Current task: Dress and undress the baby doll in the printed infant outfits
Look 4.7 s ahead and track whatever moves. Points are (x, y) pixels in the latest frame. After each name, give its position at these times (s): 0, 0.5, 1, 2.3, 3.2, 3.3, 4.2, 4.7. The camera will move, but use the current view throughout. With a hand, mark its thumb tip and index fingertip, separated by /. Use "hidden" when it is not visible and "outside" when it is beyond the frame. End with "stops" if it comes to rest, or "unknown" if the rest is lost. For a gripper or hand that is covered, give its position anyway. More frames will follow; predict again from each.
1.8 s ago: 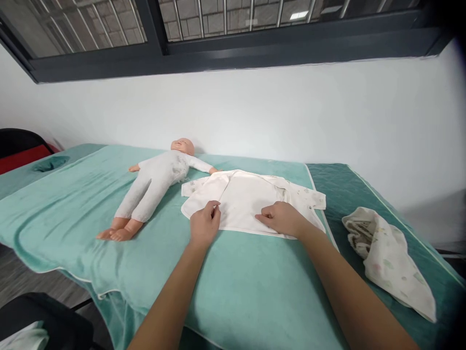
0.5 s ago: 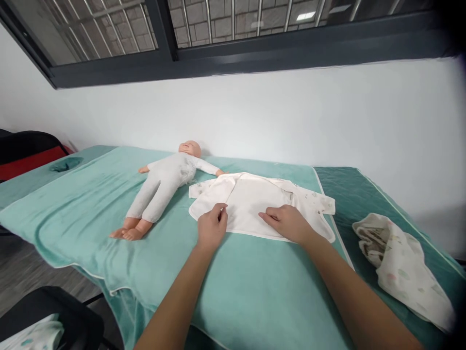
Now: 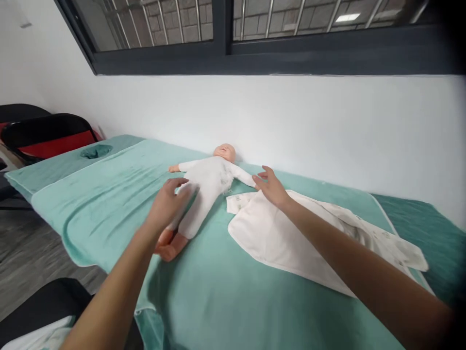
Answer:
baby doll: (206, 184) (206, 180) (293, 200) (325, 237) (332, 241) (332, 241) (346, 246) (390, 253)
printed infant shirt: (306, 238) (306, 238) (306, 238) (273, 233) (275, 233) (275, 232) (274, 226) (283, 223)
left hand: (192, 189)/(190, 184) (191, 179)/(198, 187) (285, 210)/(278, 200) (273, 214)/(274, 209) (259, 199)/(259, 199) unknown
right hand: (253, 176)/(261, 167) (219, 151)/(235, 150) (303, 149)/(315, 139) (267, 198)/(267, 194) (270, 198)/(274, 195) (271, 199)/(275, 196) (290, 194)/(289, 186) (376, 219)/(366, 216)

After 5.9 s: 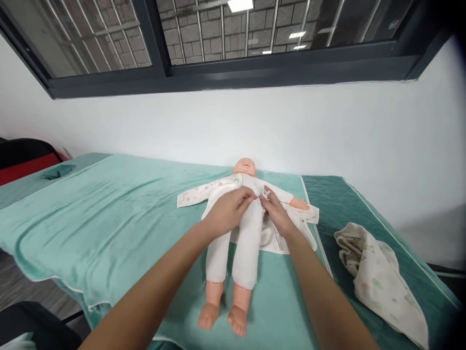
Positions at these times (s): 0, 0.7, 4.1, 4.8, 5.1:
printed infant shirt: (233, 194) (230, 196) (240, 202) (232, 200) (232, 202)
left hand: (247, 198)/(252, 197) (222, 218)/(223, 219) (243, 172)/(245, 171) (207, 221)/(211, 215) (208, 239)/(211, 221)
right hand: (260, 196)/(264, 186) (260, 196)/(262, 187) (265, 207)/(254, 194) (243, 215)/(243, 203) (244, 228)/(246, 211)

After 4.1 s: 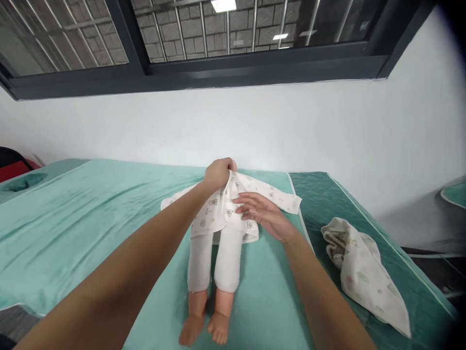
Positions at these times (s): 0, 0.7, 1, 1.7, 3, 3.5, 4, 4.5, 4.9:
printed infant shirt: (229, 204) (220, 203) (220, 204) (220, 204) (224, 206) (222, 208) (221, 207) (220, 200) (219, 208)
left hand: (230, 174)/(233, 172) (194, 226)/(199, 220) (196, 246)/(198, 226) (184, 243)/(186, 244) (189, 243)/(188, 248) (183, 244)/(182, 250) (188, 242)/(191, 234) (194, 220)/(197, 223) (168, 218)/(171, 219)
right hand: (251, 209)/(240, 196) (230, 218)/(230, 205) (232, 232)/(234, 214) (236, 236)/(237, 226) (261, 244)/(261, 233) (263, 245)/(260, 229) (244, 246)/(241, 239) (224, 233)/(223, 229) (286, 230)/(287, 228)

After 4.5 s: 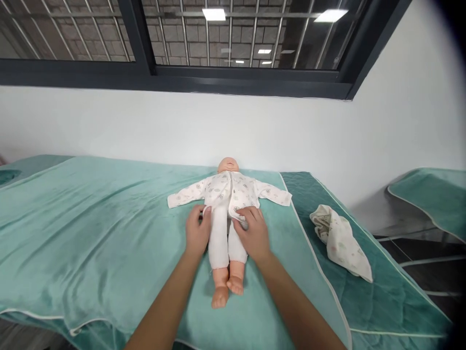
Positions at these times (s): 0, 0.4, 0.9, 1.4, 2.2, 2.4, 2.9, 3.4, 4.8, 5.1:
printed infant shirt: (231, 192) (229, 199) (228, 199) stops
printed infant pants: (341, 240) (341, 240) (341, 240) (330, 227) (225, 253) (206, 238) hidden hidden (187, 320) (210, 305)
left hand: (208, 209)/(210, 212) (184, 209)/(185, 210) (182, 212)/(182, 228) (182, 227)/(180, 247) (206, 232)/(207, 208) (162, 201)/(173, 193) (145, 175)/(134, 122) unknown
right hand: (236, 219)/(235, 215) (287, 213)/(288, 212) (285, 229)/(290, 228) (323, 235)/(330, 222) (264, 237)/(252, 213) (271, 241)/(256, 234) (218, 153)/(211, 151) unknown

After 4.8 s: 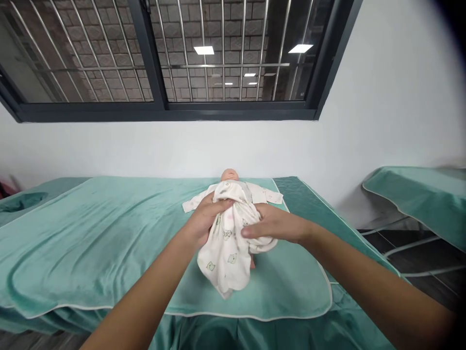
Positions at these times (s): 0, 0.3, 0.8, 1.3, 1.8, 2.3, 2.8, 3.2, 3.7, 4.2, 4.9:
printed infant pants: (231, 236) (238, 237) (238, 231) (244, 245) (245, 269) (244, 253) (239, 239) (239, 243) (240, 242) (240, 244) (246, 238)
left hand: (237, 201)/(241, 192) (245, 226)/(251, 220) (240, 204)/(249, 208) (250, 215)/(252, 216) (256, 253)/(257, 254) (252, 249)/(256, 233) (242, 222)/(246, 216) (237, 228)/(236, 225) (243, 227)/(243, 219) (245, 230)/(245, 222) (244, 226)/(245, 222)
right hand: (241, 228)/(232, 228) (252, 187)/(239, 190) (251, 197)/(240, 196) (259, 220)/(249, 215) (258, 252)/(253, 247) (264, 233)/(263, 235) (262, 221)/(260, 221) (253, 227)/(248, 218) (243, 210)/(241, 212) (243, 221)/(238, 217) (241, 219)/(235, 215)

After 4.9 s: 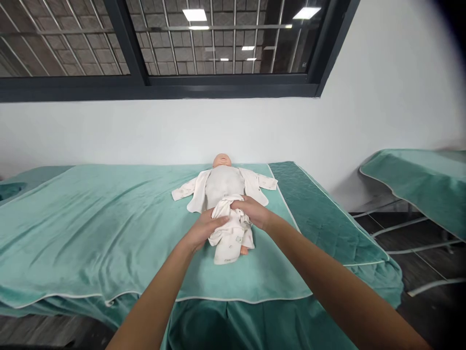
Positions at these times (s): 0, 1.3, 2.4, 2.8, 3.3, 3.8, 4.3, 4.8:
printed infant pants: (231, 228) (229, 241) (226, 250) (222, 242) (225, 227) (227, 228) (226, 221) (226, 226)
left hand: (230, 216)/(232, 211) (218, 225)/(225, 222) (212, 251)/(215, 241) (205, 228)/(208, 227) (203, 213)/(207, 208) (203, 216)/(206, 211) (202, 213)/(206, 210) (198, 195)/(195, 195)
right hand: (228, 208)/(222, 204) (221, 224)/(225, 220) (217, 233)/(220, 230) (222, 236)/(219, 229) (226, 213)/(229, 213) (232, 203)/(233, 208) (235, 187)/(234, 188) (250, 184)/(249, 185)

